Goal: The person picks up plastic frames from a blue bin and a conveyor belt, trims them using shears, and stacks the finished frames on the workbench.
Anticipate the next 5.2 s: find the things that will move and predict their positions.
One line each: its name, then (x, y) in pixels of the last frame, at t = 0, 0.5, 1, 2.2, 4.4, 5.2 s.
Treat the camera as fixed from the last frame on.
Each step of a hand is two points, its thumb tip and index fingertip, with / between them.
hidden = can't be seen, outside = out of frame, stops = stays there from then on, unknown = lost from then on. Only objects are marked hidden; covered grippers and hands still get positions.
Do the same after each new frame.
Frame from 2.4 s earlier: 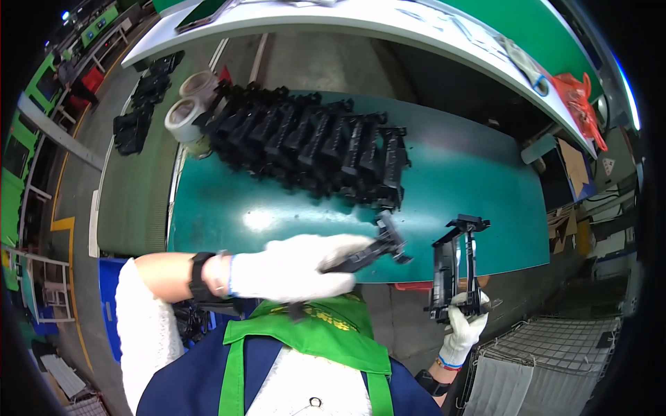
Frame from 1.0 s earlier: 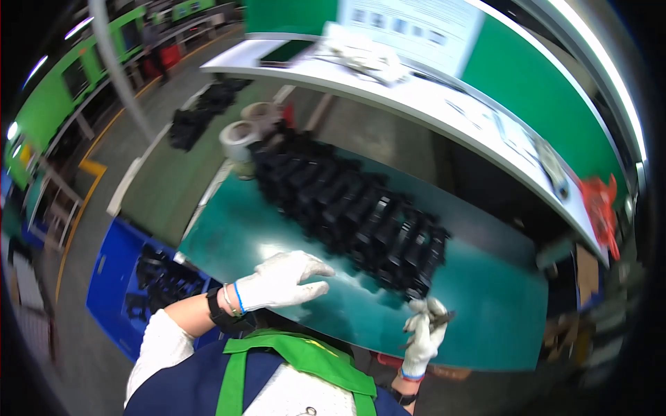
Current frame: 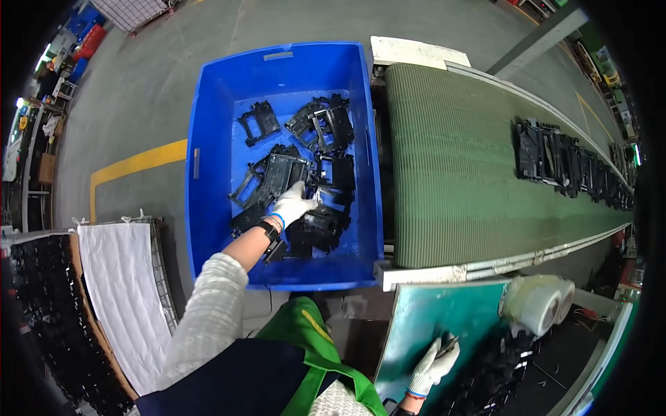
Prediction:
black plastic frame: (285, 177) (282, 176) (327, 180) outside (400, 403) (401, 401)
black plastic frame: hidden hidden (286, 171) (402, 373) (439, 359) (443, 338)
small metal shears: (447, 345) (442, 353) hidden hidden (414, 415) outside
left hand: (317, 204)/(306, 185) (324, 179)/(291, 165) (313, 192)/(293, 171) (387, 388)/(416, 359) (444, 371)/(466, 348) (457, 329)/(461, 311)

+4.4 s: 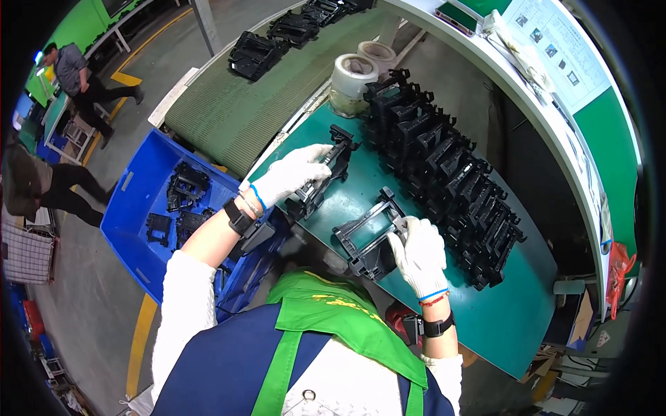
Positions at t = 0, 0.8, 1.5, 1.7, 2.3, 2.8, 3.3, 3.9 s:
black plastic frame: (373, 235) (376, 235) (383, 221) (394, 228) (406, 247) (472, 339) (497, 322) (498, 264)
black plastic frame: (321, 174) (331, 171) (318, 155) (315, 160) (319, 176) (447, 283) (507, 278) (500, 246)
small metal shears: (401, 229) (399, 257) (379, 250) (413, 249) (433, 266) hidden hidden (492, 293)
left hand: (328, 170)/(334, 149) (315, 152)/(319, 148) (325, 166)/(325, 138) (324, 171)/(320, 142) (344, 199)/(344, 172) (442, 307)/(467, 272) (517, 289)/(524, 277) (503, 273)/(499, 267)
right hand: (392, 239)/(407, 225) (385, 263)/(398, 248) (367, 262)/(374, 250) (382, 264)/(387, 251) (400, 281)/(408, 266) (441, 367)/(454, 359) (474, 334)/(485, 329) (482, 292)/(492, 286)

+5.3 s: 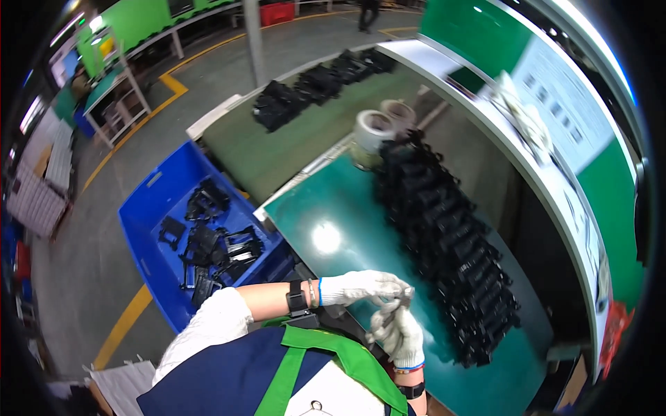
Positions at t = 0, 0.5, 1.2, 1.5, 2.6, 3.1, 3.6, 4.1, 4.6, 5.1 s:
black plastic frame: (279, 106) (279, 106) (275, 104) (275, 93) (300, 208) (372, 292) (373, 289) (359, 284) (368, 285) (363, 283)
black plastic frame: (276, 111) (276, 111) (269, 108) (267, 103) (280, 206) (343, 244) (347, 214) stops
small metal shears: (404, 298) (329, 253) (346, 264) (348, 264) (341, 240) (415, 312) (413, 324) (417, 308) (418, 294) (445, 296)
left hand: (393, 292)/(401, 294) (270, 200)/(264, 203) (282, 126)/(279, 117) (288, 111)/(283, 106) (311, 153)/(315, 187) (380, 226)/(367, 234) (369, 255)/(358, 234) (359, 263)/(373, 256) (366, 269)/(387, 267) (354, 270)/(368, 262)
right hand: (406, 309)/(387, 307) (329, 258)/(313, 260) (336, 267)/(347, 261) (335, 267)/(348, 262) (320, 245)/(332, 227) (397, 301)/(407, 294) (403, 319)/(408, 310) (410, 316)/(423, 306) (415, 307)/(422, 291) (431, 302)/(440, 287)

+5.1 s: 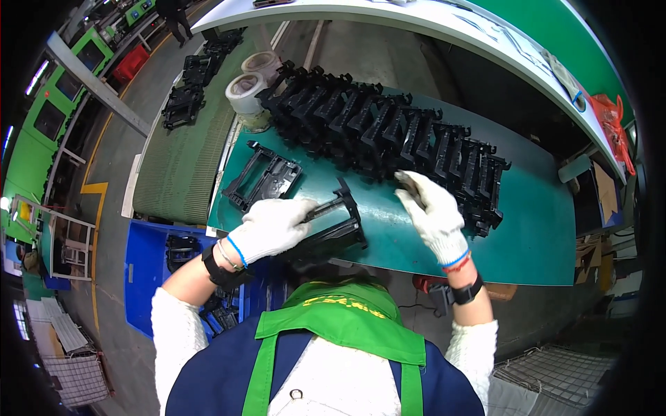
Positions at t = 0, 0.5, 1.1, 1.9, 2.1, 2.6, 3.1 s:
black plastic frame: (325, 227) (318, 201) (330, 206) (355, 205) (374, 217) (479, 265) (524, 257)
black plastic frame: (263, 179) (263, 179) (263, 179) (265, 182) (274, 183) (433, 266) (529, 223)
small metal shears: (409, 188) (380, 227) (402, 210) (365, 242) (405, 234) (518, 296) hidden
left hand: (307, 221)/(315, 205) (292, 213)/(298, 210) (308, 218)/(313, 216) (246, 177)/(241, 161) (252, 184)/(250, 165) (398, 257)/(414, 224) (530, 227)/(532, 207)
right hand: (399, 203)/(399, 183) (373, 229)/(377, 210) (383, 224)/(390, 211) (358, 252)/(356, 227) (378, 251)/(382, 226) (491, 303)/(501, 283) (515, 276)/(528, 270)

